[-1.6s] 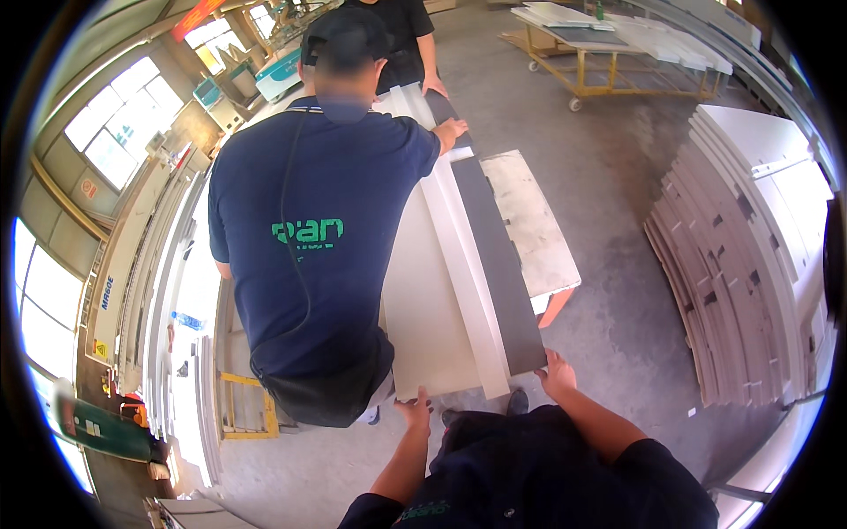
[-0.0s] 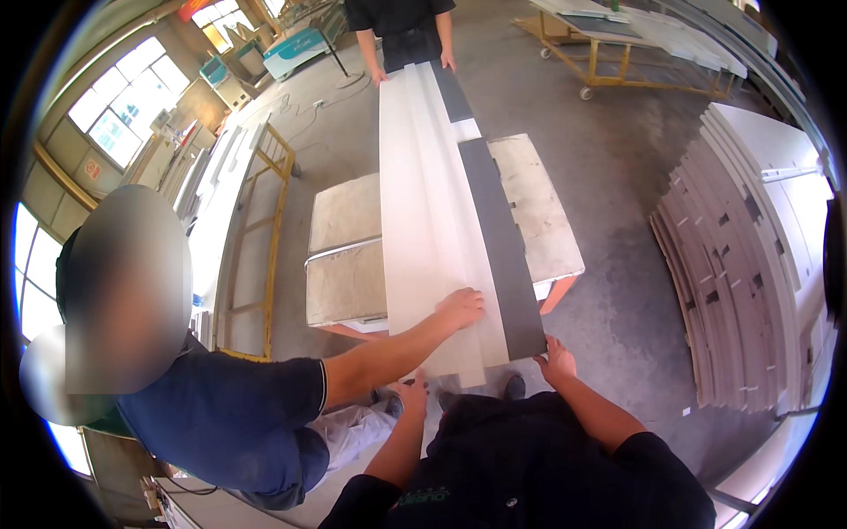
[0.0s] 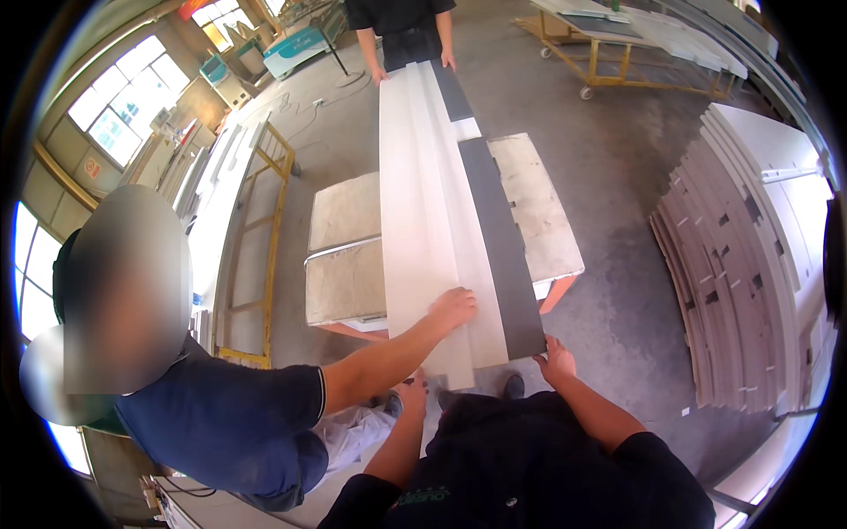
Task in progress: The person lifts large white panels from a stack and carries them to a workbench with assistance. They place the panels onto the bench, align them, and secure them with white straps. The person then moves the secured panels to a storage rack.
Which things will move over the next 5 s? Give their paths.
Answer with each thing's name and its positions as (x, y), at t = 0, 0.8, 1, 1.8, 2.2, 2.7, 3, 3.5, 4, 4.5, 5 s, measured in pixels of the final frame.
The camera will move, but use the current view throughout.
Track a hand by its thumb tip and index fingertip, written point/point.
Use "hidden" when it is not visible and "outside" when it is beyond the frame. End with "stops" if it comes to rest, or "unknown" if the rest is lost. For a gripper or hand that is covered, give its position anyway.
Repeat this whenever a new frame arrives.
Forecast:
bundle of white and dark grey panels: (443, 212) (446, 227) (456, 232) (449, 223) (449, 212) (448, 202) (448, 202) (448, 201) (442, 193) stops
left hand: (418, 370)/(402, 372) (421, 383)/(396, 375) (418, 379)/(397, 370) (413, 372)/(395, 368) (412, 361)/(395, 359) (407, 344)/(390, 342) (409, 342)/(391, 340) (408, 338)/(392, 335) (408, 336)/(390, 332) (409, 330)/(391, 328) (409, 329)/(389, 325)
right hand: (536, 358)/(545, 338) (535, 356)/(543, 331) (537, 354)/(546, 334) (534, 351)/(543, 331) (533, 338)/(544, 326) (531, 322)/(542, 309) (531, 319)/(543, 305) (531, 316)/(543, 300) (530, 311)/(542, 296) (528, 306)/(540, 292) (527, 305)/(540, 291)

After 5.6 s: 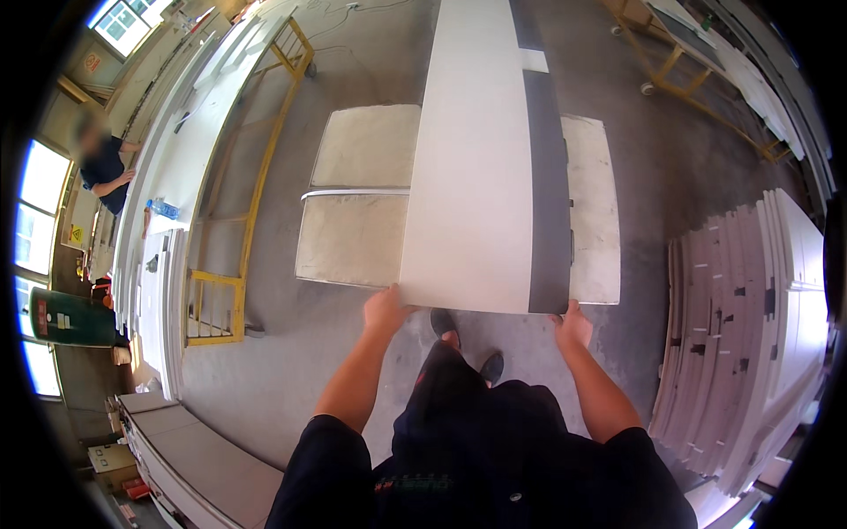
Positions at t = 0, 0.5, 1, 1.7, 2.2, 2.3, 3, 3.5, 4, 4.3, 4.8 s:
bundle of white and dark grey panels: (490, 152) (500, 166) (509, 171) (492, 147) stops
white plastic strap: (355, 192) (355, 192) (356, 198) (496, 81) (519, 180) (518, 185) (500, 132) (466, 177) (463, 145) (466, 192) (458, 163)
left hand: (415, 308)/(397, 296) (377, 265)/(371, 260) (303, 189)/(307, 192) (405, 208)/(426, 196) (335, 169)/(345, 155) (334, 166)/(343, 152) (311, 160)/(320, 154) (297, 194)/(302, 187) (283, 179)/(291, 177) (275, 176)/(283, 174) (278, 166)/(287, 164)
right hand: (554, 318)/(569, 308) (564, 329)/(576, 319) (571, 339)/(589, 327) (509, 229)/(510, 221) (669, 217)/(671, 231) (667, 229)/(669, 242) (652, 207)/(624, 211) (614, 209)/(596, 219) (582, 202)/(583, 207) (594, 198)/(595, 205) (586, 208)/(582, 205)

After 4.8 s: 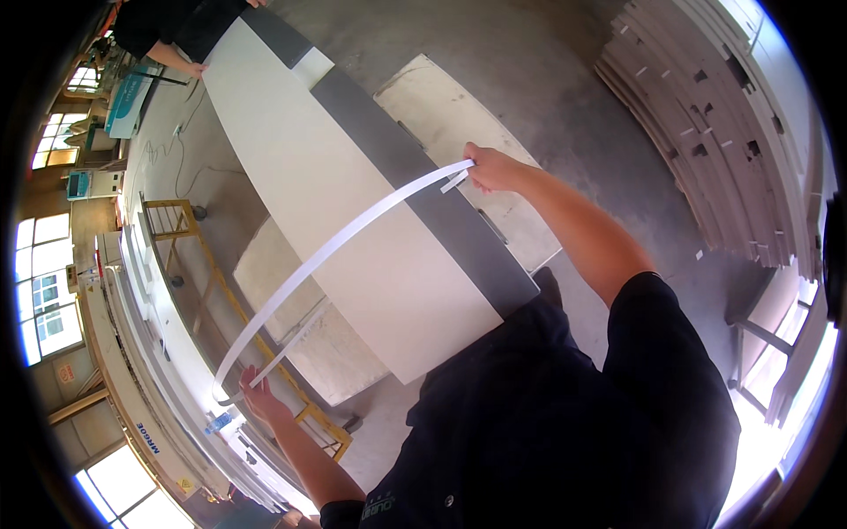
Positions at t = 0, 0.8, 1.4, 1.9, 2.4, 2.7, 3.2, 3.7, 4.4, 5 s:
white plastic strap: (337, 241) (345, 253) (390, 265) (383, 256) (477, 249) (368, 202) (368, 202) (395, 233) stops
left hand: (243, 383)/(246, 369) (250, 388)/(253, 377) (261, 392)/(265, 382) (280, 375)/(279, 371) (361, 357)/(366, 353) (370, 357)/(377, 355) (383, 352)/(392, 352) (389, 353)/(398, 354) (399, 359)/(412, 361) (399, 357)/(410, 355)
right hand: (473, 170)/(469, 168) (475, 162)/(473, 163) (473, 163)/(473, 156) (486, 160)/(483, 156) (481, 160)/(483, 157) (486, 164)/(486, 156) (533, 214)/(530, 209) (530, 260)/(541, 260) stops

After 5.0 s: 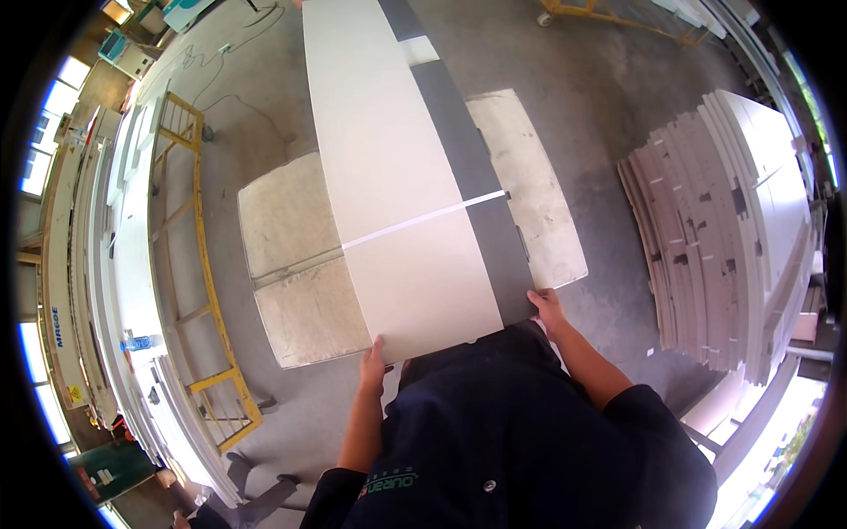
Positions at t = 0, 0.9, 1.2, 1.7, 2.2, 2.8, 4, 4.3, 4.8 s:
bundle of white and dark grey panels: (410, 179) (409, 174) (410, 174) (407, 177) (415, 224) (440, 287) (452, 330) (456, 351) (468, 389)
white plastic strap: (426, 217) (424, 216) (424, 214) (421, 212) (436, 287) (467, 355) (486, 397) (488, 412) (486, 434)
left hand: (379, 338)/(384, 343) (382, 335)/(385, 342) (383, 331)/(387, 342) (380, 335)/(384, 347) (394, 398)/(401, 401) (422, 447)/(427, 444) (450, 474)/(447, 467) (454, 486)/(451, 478) (448, 493)/(443, 487)
right hand: (529, 291)/(534, 293) (532, 288)/(535, 290) (528, 285)/(532, 289) (531, 288)/(533, 295) (538, 356)/(538, 361) (551, 407)/(551, 408) (562, 436)/(563, 431) (560, 443)/(562, 435) (553, 473)/(556, 464)

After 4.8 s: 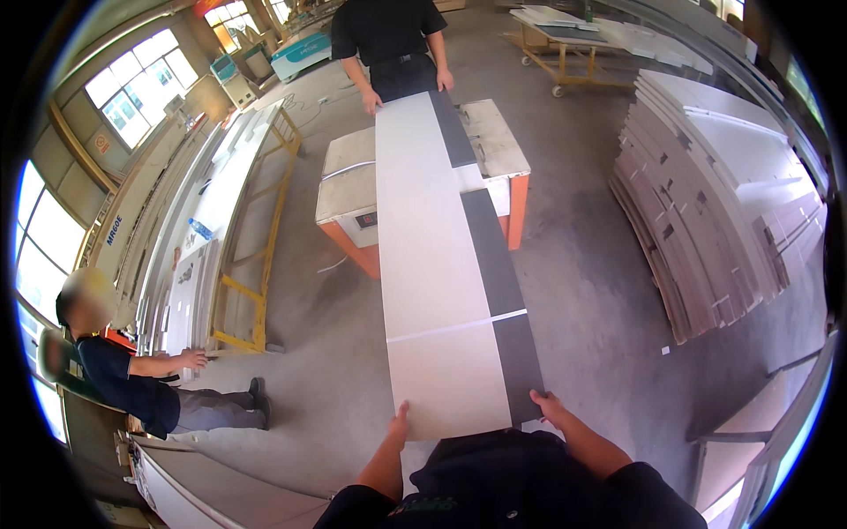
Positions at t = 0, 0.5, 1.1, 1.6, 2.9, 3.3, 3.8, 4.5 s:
bundle of white and dark grey panels: (443, 258) (455, 296) (465, 334) (463, 339) (464, 336) (474, 334) (462, 333) (455, 334)
white plastic strap: (458, 327) (470, 372) (480, 409) (478, 404) (481, 401) (489, 398) (478, 399) (479, 399)
left hand: (405, 404)/(405, 419) (414, 447)/(412, 459) (423, 482)/(420, 488) (423, 476)/(418, 483) (429, 472)/(425, 480) (430, 471)/(428, 478) (422, 464)/(431, 470) (426, 469)/(423, 470)
right hand: (532, 393)/(539, 400) (542, 437)/(550, 439) (551, 472)/(557, 471) (549, 466)/(556, 465) (557, 459)/(560, 461) (555, 459)/(558, 461) (543, 457)/(551, 461) (548, 461)/(556, 462)

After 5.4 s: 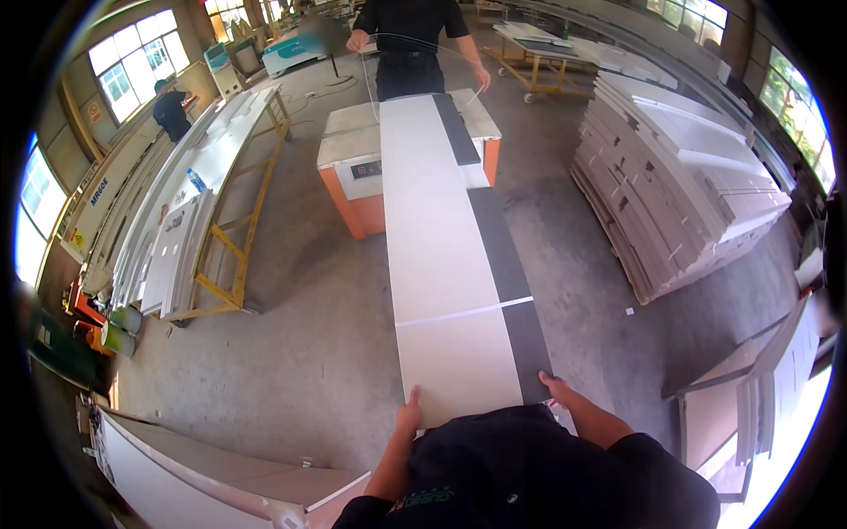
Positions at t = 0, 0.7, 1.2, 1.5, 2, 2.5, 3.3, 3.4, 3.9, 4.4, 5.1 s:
bundle of white and dark grey panels: (445, 249) (445, 249) (445, 248) (444, 249) (447, 253) (445, 250) (442, 234) (441, 229) (438, 221) stops
white plastic strap: (464, 312) (464, 313) (465, 312) (464, 312) (465, 323) (461, 312) (456, 289) (454, 287) (453, 275) stops
left hand: (414, 387)/(411, 409) (415, 386)/(411, 408) (414, 386)/(411, 408) (413, 387)/(409, 409) (412, 399)/(405, 419) (413, 386)/(407, 407) (405, 357)/(404, 381) (406, 353)/(403, 378) (407, 342)/(403, 368) stops
right hand: (539, 372)/(545, 382) (538, 373)/(545, 383) (538, 373)/(544, 383) (539, 372)/(544, 383) (540, 385)/(544, 395) (537, 373)/(542, 383) (528, 359)/(532, 362) (527, 356)/(532, 359) (525, 346)/(531, 350) stops

